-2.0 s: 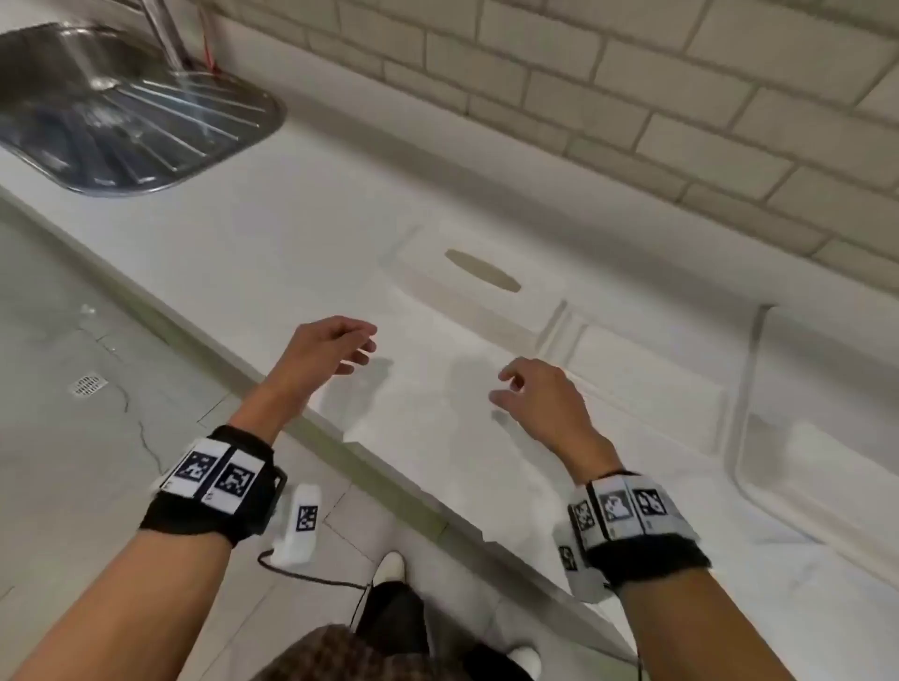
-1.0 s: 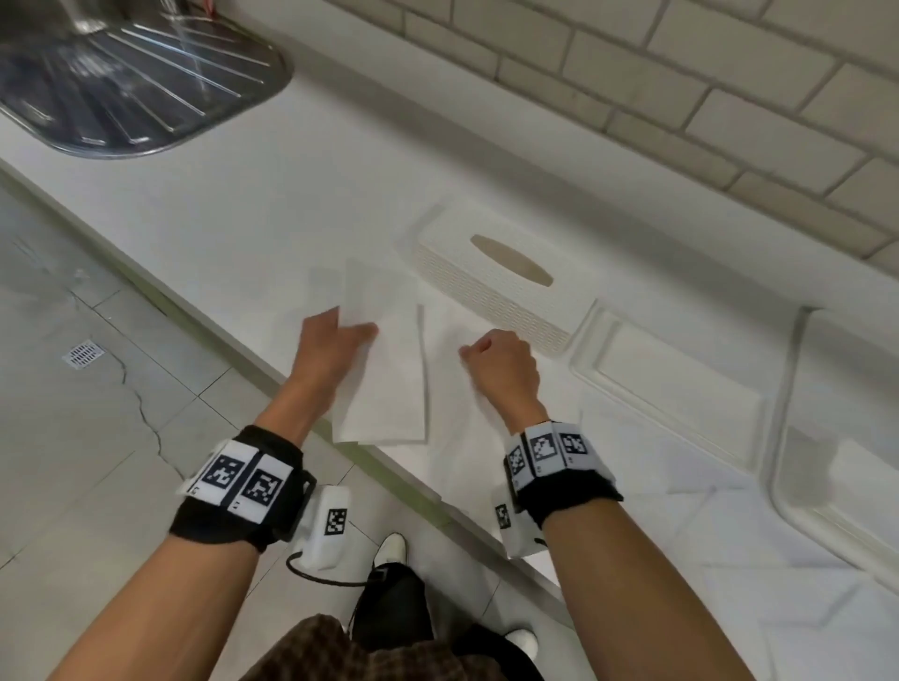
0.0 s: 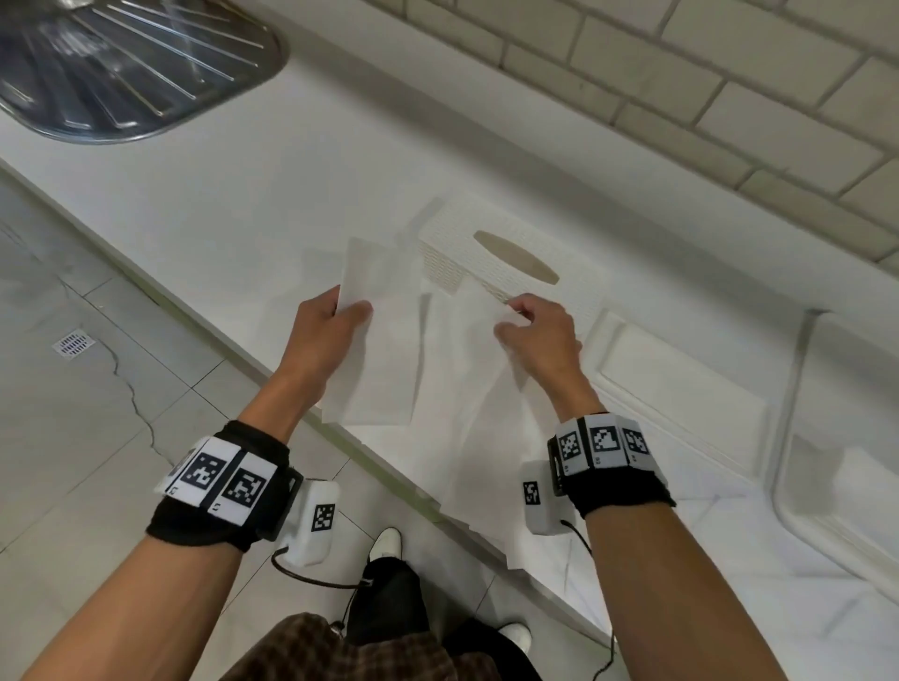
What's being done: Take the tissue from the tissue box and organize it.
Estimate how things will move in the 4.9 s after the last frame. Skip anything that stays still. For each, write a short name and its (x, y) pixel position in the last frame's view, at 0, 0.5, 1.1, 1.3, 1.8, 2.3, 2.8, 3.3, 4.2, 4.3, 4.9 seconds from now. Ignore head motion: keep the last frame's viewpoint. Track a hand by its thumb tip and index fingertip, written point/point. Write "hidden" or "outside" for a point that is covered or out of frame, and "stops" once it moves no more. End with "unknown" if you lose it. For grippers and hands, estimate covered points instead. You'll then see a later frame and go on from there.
stack of white folded tissues: (378, 334) (361, 265) (431, 344) (399, 333) (394, 333) (406, 320) (448, 301) (489, 311) (489, 317) (493, 317) (491, 291)
left hand: (365, 304)/(377, 303) (345, 238)/(365, 235) (423, 308)/(421, 302) (385, 302)/(381, 299) (382, 299)/(378, 290) (409, 293)/(413, 292) (438, 290)/(441, 276) (472, 271)/(435, 243) (468, 286)/(484, 306) (468, 288)/(489, 295) (487, 303)/(504, 301)
right hand: (495, 325)/(494, 311) (526, 231)/(518, 232) (485, 233)/(479, 239) (484, 326)/(486, 332) (458, 352)/(465, 351) (519, 263)/(542, 235) (492, 278)/(533, 267) (487, 294)/(489, 291) (495, 303)/(491, 322) (508, 299)/(511, 329) (535, 278)/(486, 283)

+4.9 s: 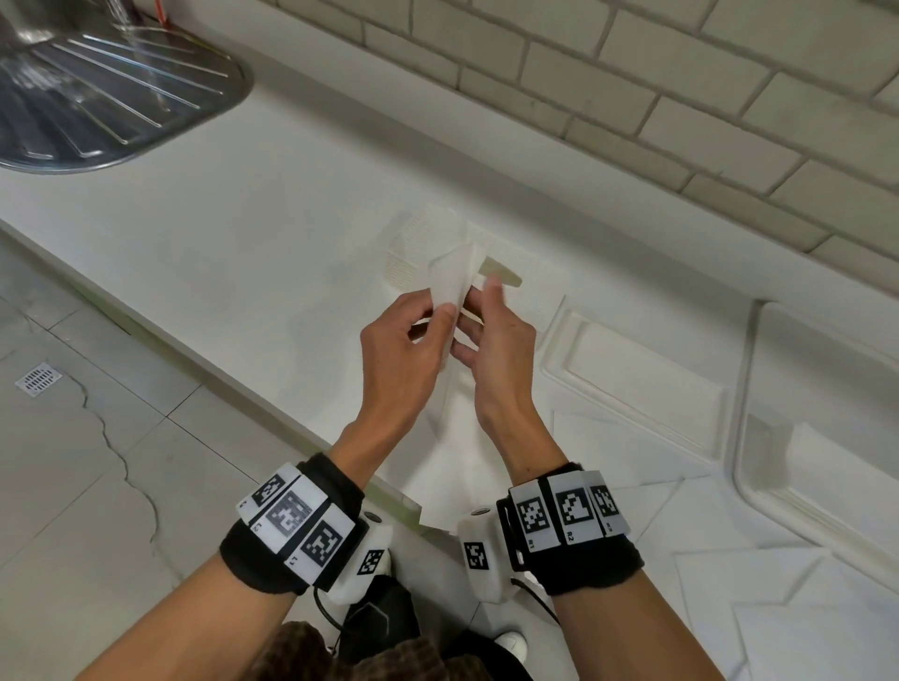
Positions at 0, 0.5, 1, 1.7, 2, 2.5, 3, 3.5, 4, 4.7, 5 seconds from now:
stack of white folded tissues: (448, 292) (454, 318) (454, 309) (431, 319) (427, 323) (443, 348) (446, 338) (445, 357) (447, 363) (467, 358) (667, 335)
left hand: (447, 305)/(463, 302) (420, 300)/(441, 320) (443, 335)/(426, 273) (421, 334)/(402, 298) (433, 333)/(405, 293) (445, 336)/(443, 323) (407, 342)/(399, 316) (400, 372)/(396, 343) (402, 377)/(396, 350) (404, 351)/(405, 333) (589, 316)/(584, 288)
right hand: (490, 279)/(446, 286) (485, 305)/(477, 334) (482, 296)/(486, 338) (435, 329)/(444, 302) (427, 332)/(440, 304) (458, 320)/(456, 308) (488, 350)/(495, 330) (484, 374)/(488, 352) (488, 382)/(490, 362) (522, 375)/(520, 362) (715, 363)/(753, 346)

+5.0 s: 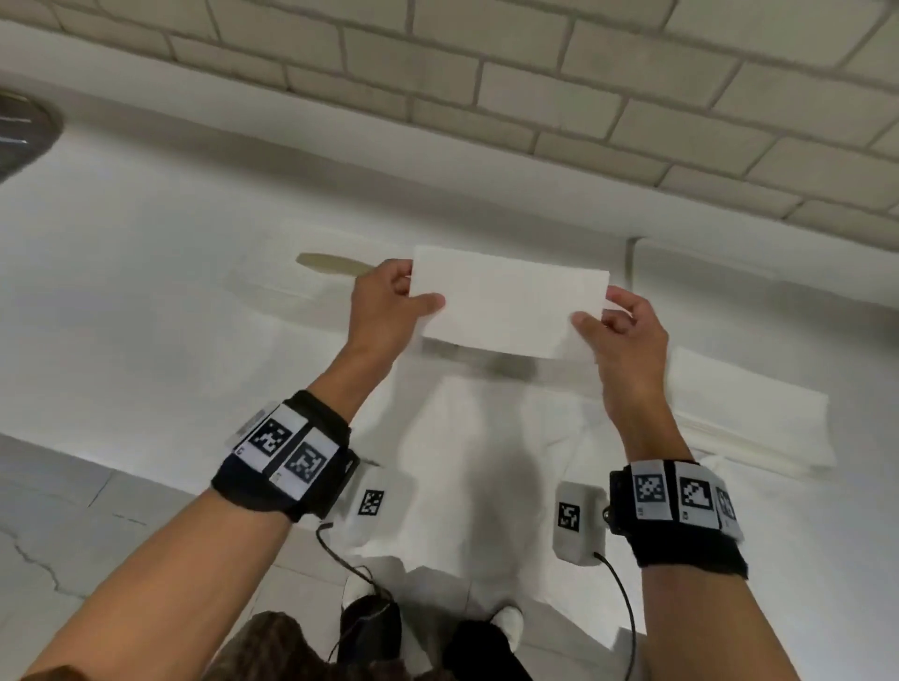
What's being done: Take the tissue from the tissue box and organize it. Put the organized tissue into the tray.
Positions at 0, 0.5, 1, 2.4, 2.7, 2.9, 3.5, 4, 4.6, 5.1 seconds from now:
stack of white folded tissues: (508, 302) (562, 335) (546, 334) (518, 368) stops
stack of white folded tissues: hidden hidden hidden (347, 380) (311, 353) (324, 368) (379, 355) (404, 385) (381, 385) (414, 373)
left hand: (443, 299)/(431, 272) (492, 319)/(476, 295) (487, 314)/(467, 285) (335, 361)/(325, 370) (308, 335)/(299, 330) (319, 350)/(311, 345) (340, 336)/(348, 326) (404, 353)/(404, 345) (366, 342)/(372, 339) (382, 320)/(405, 315)
right hand: (572, 315)/(599, 291) (591, 346)/(612, 332) (591, 353)/(614, 336) (411, 398)/(415, 340) (417, 501)/(392, 448) (417, 486)/(412, 469) (424, 334)/(438, 329) (429, 337)/(443, 338) (490, 402)/(504, 383) (429, 313)/(443, 302)

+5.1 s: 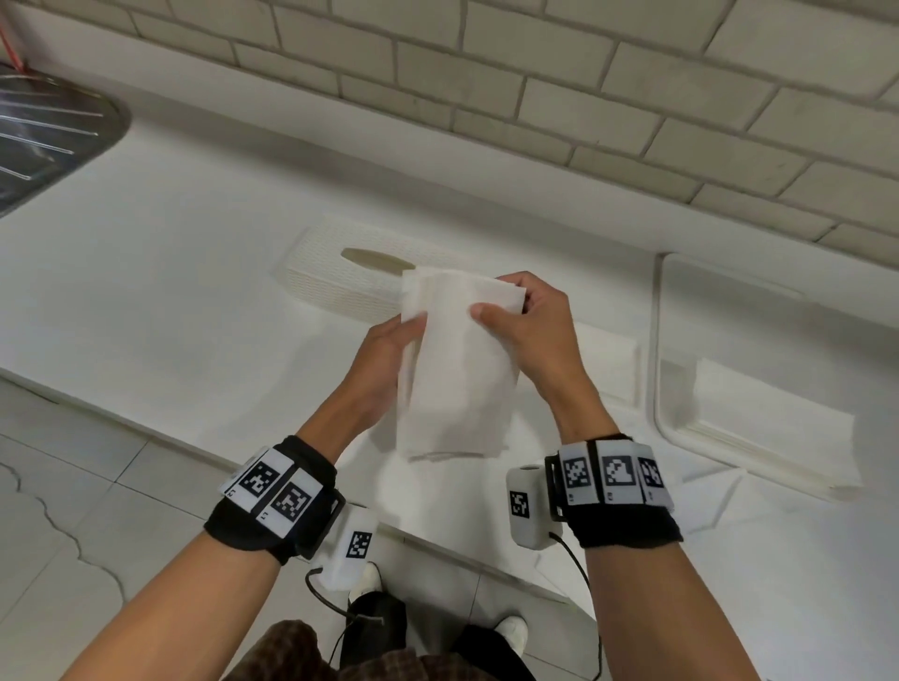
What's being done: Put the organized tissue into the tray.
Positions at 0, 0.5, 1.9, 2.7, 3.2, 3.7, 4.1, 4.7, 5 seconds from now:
stack of white folded tissues: (455, 362) (461, 343) (462, 356) (467, 365) (453, 385) (454, 381) (453, 380) (548, 322) (568, 334)
left hand: (428, 311)/(448, 308) (459, 348)/(449, 315) (463, 363)/(449, 328) (430, 365)/(427, 346) (409, 383)/(413, 364) (402, 384)/(406, 363) (400, 382)/(404, 356) (487, 304)/(488, 292) (525, 309)/(516, 300)
right hand: (473, 307)/(488, 297) (468, 341)/(471, 322) (450, 366)/(456, 341) (503, 381)/(509, 366) (497, 393)/(497, 380) (500, 396)/(500, 383) (500, 399)/(500, 380) (620, 335)/(639, 316) (641, 342)/(655, 327)

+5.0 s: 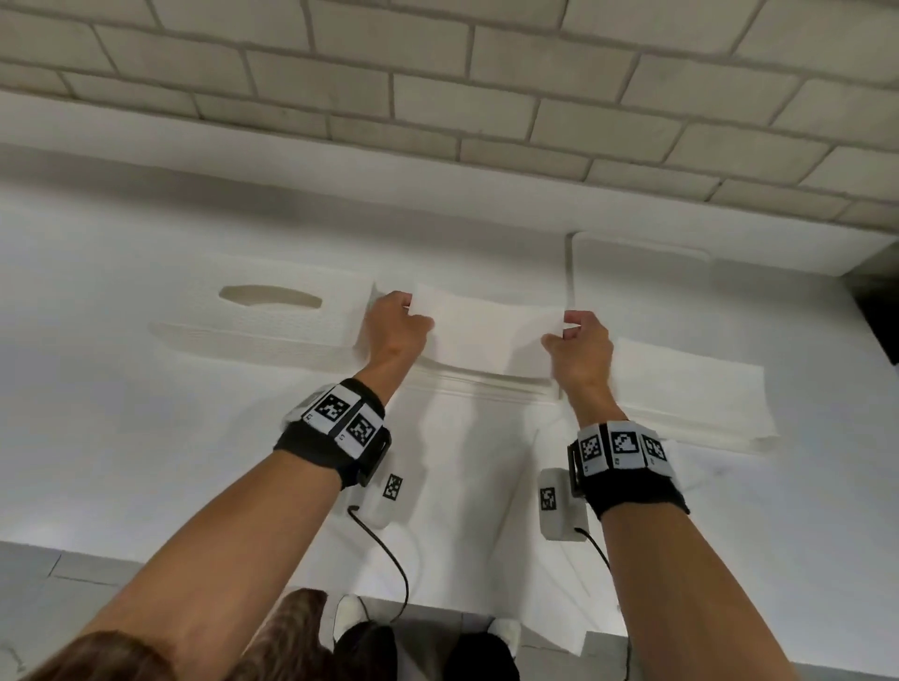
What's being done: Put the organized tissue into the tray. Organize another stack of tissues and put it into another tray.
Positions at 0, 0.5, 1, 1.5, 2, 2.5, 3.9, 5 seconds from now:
stack of white folded tissues: (486, 334) (481, 351) (444, 338) stops
stack of white folded tissues: hidden hidden (550, 519) (545, 493) (519, 403) (517, 398) (645, 408) (599, 429)
left hand: (428, 321)/(420, 312) (426, 341)/(418, 330) (468, 343)/(477, 328) (536, 447)/(530, 410) (505, 381)/(505, 362) (515, 374)/(510, 354) (629, 369)/(637, 366) (604, 382)/(610, 378)
right hand: (552, 333)/(565, 314) (541, 357)/(551, 336) (564, 443)/(577, 417) (550, 447)/(549, 433) (562, 395)/(560, 382) (601, 406)/(588, 409) (755, 434)/(748, 416) (758, 526)/(763, 515)

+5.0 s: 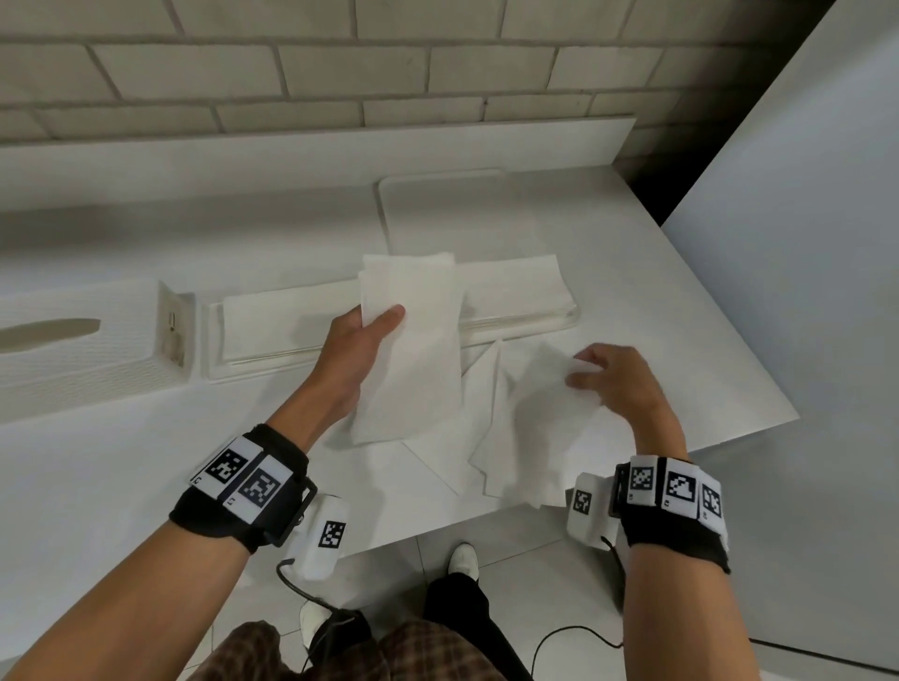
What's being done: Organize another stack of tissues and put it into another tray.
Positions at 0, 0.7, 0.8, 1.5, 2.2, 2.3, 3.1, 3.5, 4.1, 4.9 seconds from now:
stack of white folded tissues: (410, 348) (436, 367) (425, 362) (391, 351) (365, 317) (395, 348) (331, 324) (318, 343) (312, 352) (307, 384)
left hand: (400, 305)/(406, 300) (436, 344)/(435, 327) (417, 335)/(421, 322) (382, 320)/(385, 309) (358, 309)/(362, 292) (366, 318)/(375, 300) (321, 351)/(315, 325) (314, 370)/(301, 334) (303, 359)/(281, 325) (304, 372)/(305, 357)
right hand: (567, 382)/(568, 371) (482, 306)/(477, 304) (526, 317)/(520, 307) (523, 375)/(532, 365) (464, 360)/(468, 330) (433, 345)/(433, 299) (332, 352)/(340, 314) (314, 376)/(315, 348) (322, 369)/(322, 338) (319, 357)/(313, 316)

